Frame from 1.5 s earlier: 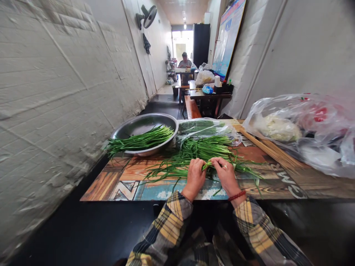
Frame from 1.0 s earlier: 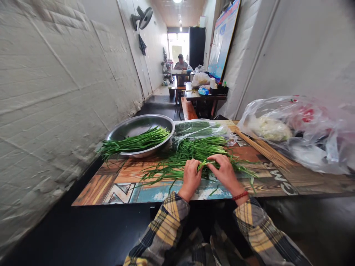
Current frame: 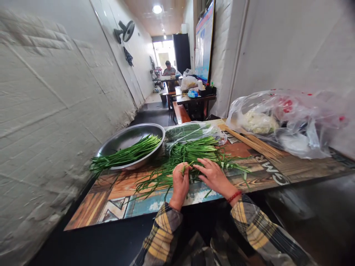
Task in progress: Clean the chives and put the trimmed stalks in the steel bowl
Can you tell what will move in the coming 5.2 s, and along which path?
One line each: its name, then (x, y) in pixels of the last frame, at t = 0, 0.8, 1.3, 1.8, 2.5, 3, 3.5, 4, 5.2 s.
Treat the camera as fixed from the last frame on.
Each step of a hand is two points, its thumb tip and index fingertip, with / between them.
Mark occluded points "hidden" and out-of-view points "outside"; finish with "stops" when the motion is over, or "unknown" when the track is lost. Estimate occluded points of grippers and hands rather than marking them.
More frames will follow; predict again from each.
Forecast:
bunch of green chives: (169, 177) (145, 165) (188, 184) (196, 193) (176, 186) (170, 182) (166, 177) (166, 174) (182, 179)
left hand: (187, 166)/(191, 170) (110, 136)/(118, 143) (192, 160)/(192, 166) (206, 183)/(199, 193) (162, 155)/(167, 160) (152, 162)/(155, 167) (145, 159)/(149, 165) (140, 158)/(147, 165) (176, 160)/(176, 160)
right hand: (202, 174)/(196, 166) (208, 168)/(204, 164) (197, 169)/(189, 157) (198, 173)/(187, 156) (180, 190)/(178, 195) (191, 179)/(182, 196) (194, 188)/(184, 198) (208, 184)/(203, 188) (186, 178)/(185, 190)

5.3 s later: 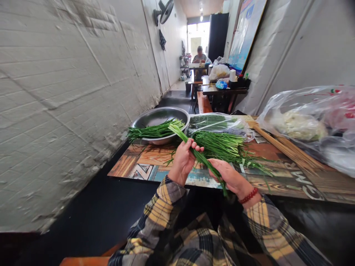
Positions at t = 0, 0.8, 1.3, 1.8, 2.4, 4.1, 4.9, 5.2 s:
bunch of green chives: (199, 156) (192, 152) (195, 153) (197, 154) (196, 155) hidden (156, 126) (157, 129)
left hand: (192, 139)/(192, 142) (183, 138)/(185, 141) (190, 140)/(192, 143) (192, 141)/(193, 143) (193, 142)/(194, 144) unknown
right hand: (211, 160)/(206, 168) (214, 157)/(210, 155) (207, 160)/(203, 159) (208, 159)/(205, 158) (207, 162)/(205, 159) (211, 170)/(202, 165) (209, 167)/(204, 163) (206, 172)/(203, 170)

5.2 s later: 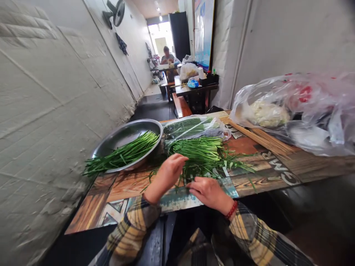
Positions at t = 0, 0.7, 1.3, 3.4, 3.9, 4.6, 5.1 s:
large pile of loose chives: (197, 151) (197, 151) (188, 151) (193, 149) (187, 155) (195, 150) (195, 138)
left hand: (184, 163)/(190, 161) (198, 176)/(201, 168) (186, 158)/(187, 153) (195, 157)/(198, 152) (201, 161)/(203, 154) (185, 147)/(185, 147) (171, 148)/(172, 143)
right hand: (191, 191)/(188, 188) (226, 160)/(223, 154) (198, 159)/(196, 145) unknown

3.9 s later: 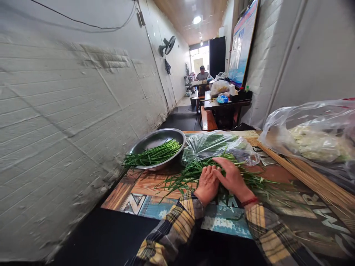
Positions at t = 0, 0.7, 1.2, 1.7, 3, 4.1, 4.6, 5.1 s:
large pile of loose chives: (204, 168) (214, 166) (215, 153) (206, 168) (208, 174) (208, 173) (204, 166) (198, 169)
left hand: (218, 179)/(221, 172) (203, 160)/(204, 160) (190, 157)/(193, 153) (180, 165)/(180, 157) (194, 185)/(200, 167) (208, 188)/(208, 166) (202, 173)/(209, 157) (209, 188)/(215, 180)
right hand: (218, 168)/(215, 159) (211, 176)/(206, 167) (228, 159)/(230, 154) (209, 176)/(207, 162) (245, 152)/(240, 150) (243, 151)/(238, 149) (242, 153)/(237, 149) (229, 161)/(225, 161)

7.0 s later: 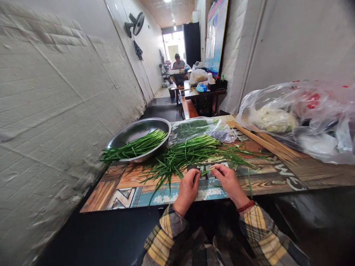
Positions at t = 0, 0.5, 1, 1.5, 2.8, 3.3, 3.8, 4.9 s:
few chive stalks: (200, 173) (202, 175) (201, 177) (186, 174) (199, 174) (194, 173) stops
left hand: (199, 174)/(201, 177) (206, 175)/(207, 178) (205, 177)/(207, 179) (191, 168)/(193, 173) (201, 171)/(203, 179) (199, 171)/(202, 178) (198, 170)/(202, 177) (200, 171)/(198, 180)
right hand: (212, 169)/(209, 169) (211, 173)/(210, 172) (225, 162)/(221, 169) (226, 156)/(224, 153) (213, 159)/(214, 163) (203, 170)/(204, 171) (214, 154)/(214, 159) (214, 153)/(215, 160)

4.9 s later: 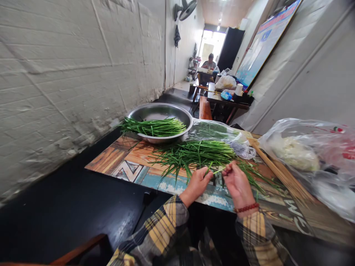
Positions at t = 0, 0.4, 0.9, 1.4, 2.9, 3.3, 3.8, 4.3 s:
few chive stalks: (206, 174) (208, 174) (209, 178) (209, 177) (183, 141) (203, 168) (196, 168) (204, 175)
left hand: (213, 173)/(208, 181) (212, 173)/(207, 181) (214, 177)/(211, 182) (213, 176)/(210, 181) (194, 137)/(194, 135) (209, 166)/(210, 172) (202, 164)/(204, 168) (214, 175)/(208, 183)
right hand: (233, 162)/(231, 168) (225, 169)/(224, 168) (228, 167)/(225, 169) (225, 172)/(224, 172) (228, 169)/(224, 165) (225, 167)/(224, 168) (229, 172)/(226, 174) (220, 171)/(217, 174)

